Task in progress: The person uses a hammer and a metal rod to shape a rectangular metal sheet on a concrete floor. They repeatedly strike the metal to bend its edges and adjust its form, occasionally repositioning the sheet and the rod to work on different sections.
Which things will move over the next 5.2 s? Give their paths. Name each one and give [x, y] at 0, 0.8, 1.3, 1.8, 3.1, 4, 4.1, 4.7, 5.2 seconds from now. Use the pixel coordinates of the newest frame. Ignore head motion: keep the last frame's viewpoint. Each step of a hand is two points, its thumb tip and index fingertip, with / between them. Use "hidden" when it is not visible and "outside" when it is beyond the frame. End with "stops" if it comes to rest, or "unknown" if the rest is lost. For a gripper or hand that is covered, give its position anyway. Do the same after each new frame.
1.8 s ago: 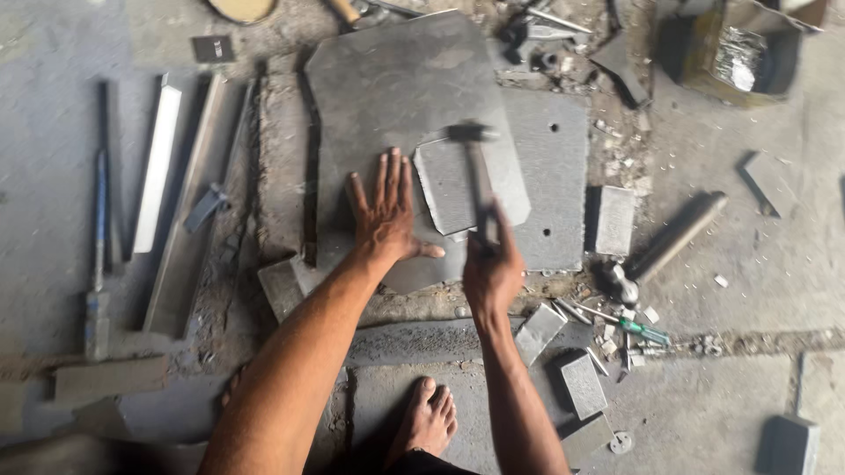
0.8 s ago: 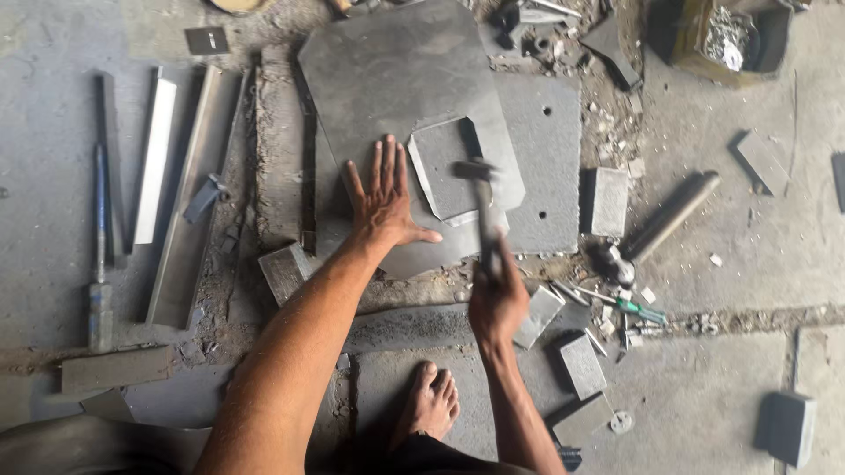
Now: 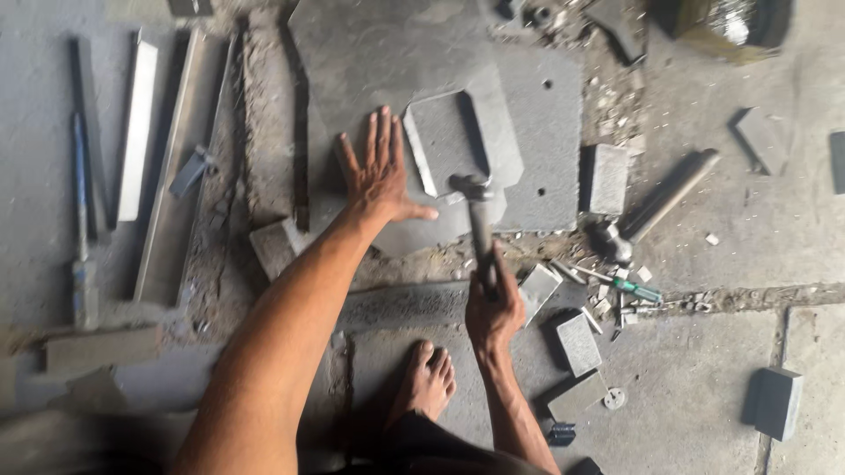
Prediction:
ball-peen hammer with dark handle: [481, 237] [467, 202] [459, 162] [453, 154] [468, 227] [452, 155] [447, 153] [541, 235] [519, 279]
metal sheet with rectangular cutout: [403, 106] [403, 110] [403, 112] [401, 117] [400, 104] [403, 109] [406, 112] [461, 113] [487, 141]
left hand: [435, 220]/[387, 114] [434, 224]/[388, 117] [436, 231]/[389, 122] [438, 233]/[390, 126] [433, 215]/[388, 111] [434, 225]/[388, 118] [435, 228]/[390, 122] [396, 183]/[354, 91] [414, 207]/[391, 98]
right hand: [476, 271]/[499, 242] [463, 237]/[480, 211] [458, 201]/[474, 169] [457, 194]/[468, 157] [468, 259]/[487, 230] [459, 203]/[469, 158] [457, 191]/[462, 145] [522, 270]/[554, 243] [503, 309]/[534, 283]

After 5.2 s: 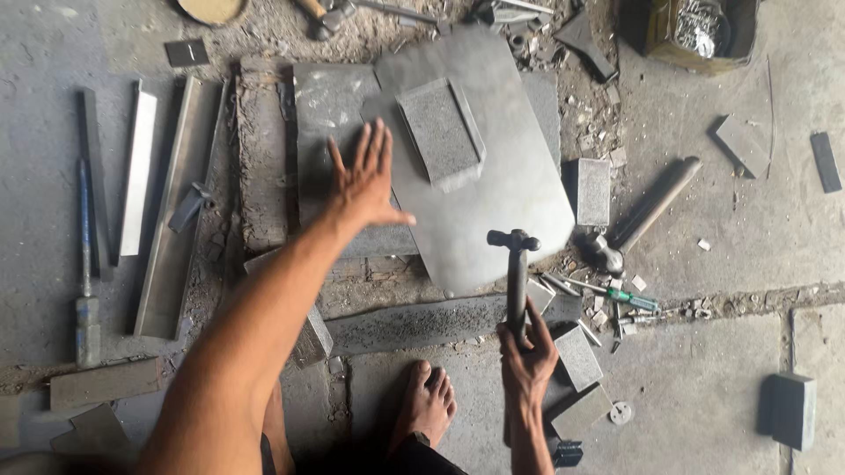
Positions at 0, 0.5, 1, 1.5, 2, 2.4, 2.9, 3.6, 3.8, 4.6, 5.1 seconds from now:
ball-peen hammer with dark handle: [518, 293] [527, 256] [482, 244] [521, 196] [479, 173] [453, 164] [463, 161] [470, 201] [504, 206] [487, 221] [493, 204]
metal sheet with rectangular cutout: [475, 161] [485, 179] [484, 174] [481, 174] [479, 173] [477, 172] [477, 167] [470, 160] [467, 161] stops
right hand: [503, 324]/[533, 297] [516, 272]/[540, 239] [492, 252]/[514, 221] [492, 218]/[508, 203] [464, 191]/[479, 157] [455, 186]/[465, 145] [464, 197]/[477, 159] [476, 231]/[498, 194] [488, 239]/[509, 202] [475, 260]/[497, 224] [474, 241]/[500, 207]

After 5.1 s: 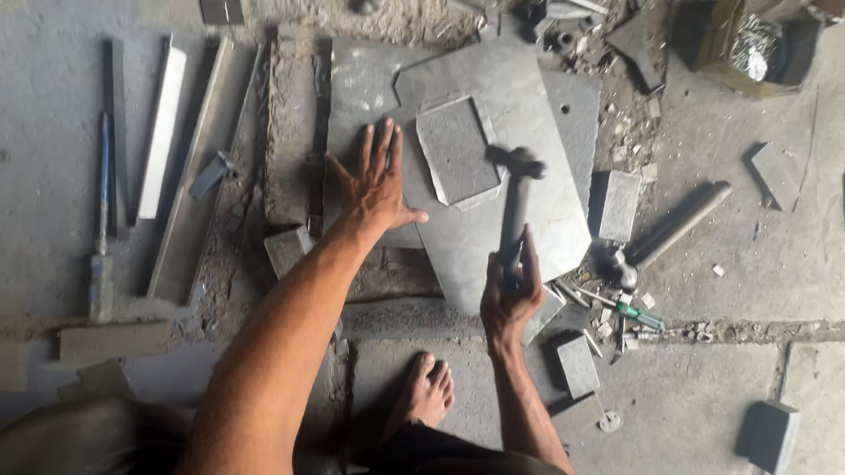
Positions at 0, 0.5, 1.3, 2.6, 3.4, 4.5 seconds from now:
ball-peen hammer with dark handle: [514, 222] [492, 171] [464, 164] [489, 232] [475, 221] [443, 153]
metal sheet with rectangular cutout: [486, 174] [487, 170] [482, 170] [484, 155] [484, 163] [479, 165]
left hand: [422, 227]/[393, 128] [425, 225]/[390, 125] [426, 222]/[389, 125] [425, 210]/[392, 112] [425, 215]/[395, 118] [426, 220]/[391, 125]
right hand: [489, 257]/[520, 226] [474, 211]/[504, 179] [459, 204]/[479, 167] [480, 264]/[499, 235] [479, 255]/[495, 226] [459, 193]/[467, 154]

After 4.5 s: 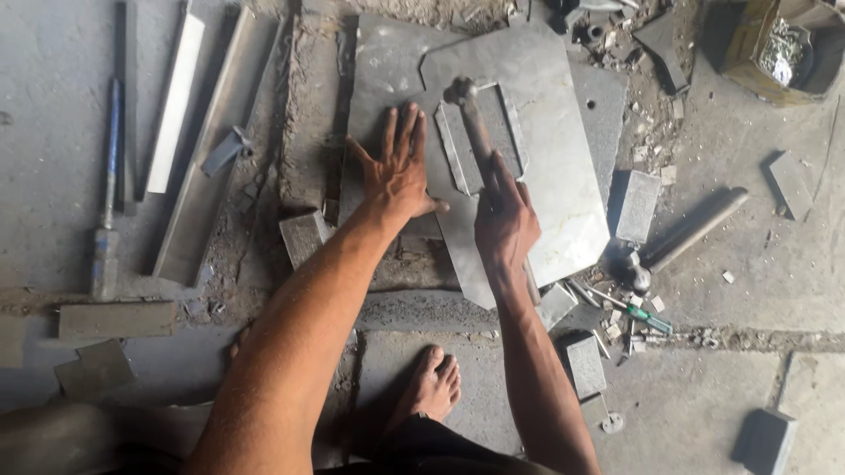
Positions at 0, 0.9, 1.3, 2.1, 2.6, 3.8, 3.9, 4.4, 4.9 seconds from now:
ball-peen hammer with dark handle: [483, 152] [520, 347] [515, 399] [531, 426] stops
metal sheet with rectangular cutout: [508, 165] [518, 169] [512, 183] stops
shiny flat metal strip: [176, 102] [176, 102] [176, 102] [167, 91] [451, 186] [444, 173] stops
left hand: [446, 218]/[417, 116] [434, 198]/[435, 91] [238, 193]/[240, 184] [179, 106]/[165, 99] [443, 223]/[439, 215] [429, 209]/[424, 108] stops
right hand: [486, 194]/[499, 153] [507, 368]/[529, 353] [512, 382]/[526, 368] [451, 319]/[468, 288] [444, 296]/[459, 264] [449, 245]/[452, 234] [448, 246]/[452, 232] [450, 242]/[454, 225] [450, 241]/[454, 224]

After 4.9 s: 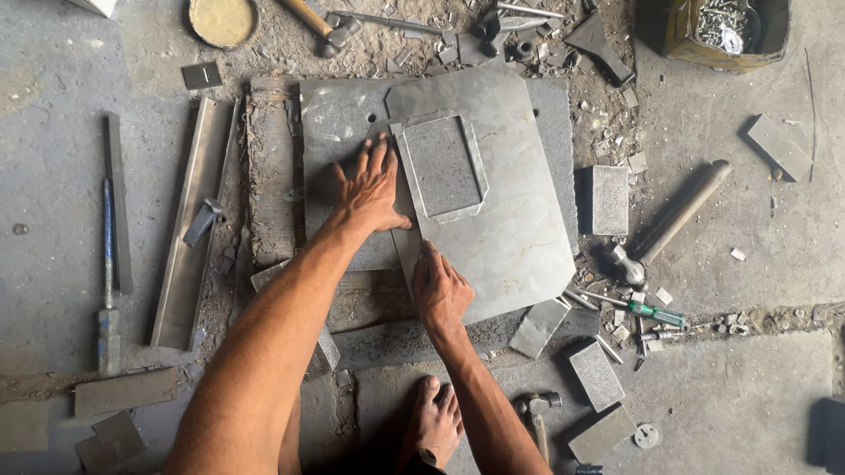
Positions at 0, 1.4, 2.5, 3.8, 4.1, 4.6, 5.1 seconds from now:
ball-peen hammer with dark handle: [539, 427] [464, 348] [463, 223] [433, 184] [442, 188] [433, 203] [432, 219]
metal sheet with rectangular cutout: [475, 195] [470, 188] [474, 189] [469, 187] [468, 185] stops
right hand: [425, 258]/[426, 241] [450, 352]/[459, 323] [465, 255]/[483, 221] [451, 232]/[461, 195] [455, 241]/[465, 205] [456, 253]/[464, 217] [457, 266]/[465, 231]

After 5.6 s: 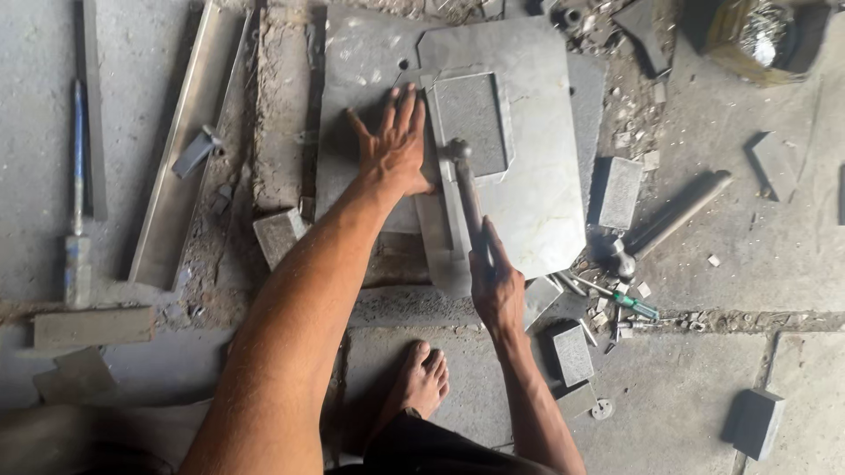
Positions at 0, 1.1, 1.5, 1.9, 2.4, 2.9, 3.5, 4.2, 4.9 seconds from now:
ball-peen hammer with dark handle: [471, 211] [481, 231] [479, 236] [473, 220] [467, 179] [463, 140] [567, 198] [498, 407] [510, 409]
metal sheet with rectangular cutout: [498, 156] [505, 158] [503, 157] [504, 155] [504, 154] [500, 152] [504, 153] [522, 190] [522, 190]
shiny flat metal strip: [444, 168] [447, 167] [446, 166] [447, 165] [447, 166] [445, 166] [445, 164] [460, 190] [460, 190]
long rectangular steel block: [281, 241] [281, 241] [281, 241] [281, 241] [281, 241] [281, 241] [281, 241] [308, 295] hidden
left hand: [432, 199]/[417, 98] [437, 193]/[421, 94] [437, 193]/[422, 93] [437, 193]/[422, 94] [436, 194]/[422, 92] [430, 192]/[418, 96] [433, 195]/[415, 91] [300, 310]/[345, 300] [203, 417]/[183, 368]
right hand: [484, 256]/[500, 221] [486, 271]/[503, 239] [483, 277]/[499, 243] [480, 261]/[495, 228] [475, 224]/[491, 190] [470, 181]/[483, 143] [537, 266]/[557, 237] [490, 435]/[510, 429] [500, 391]/[515, 383]

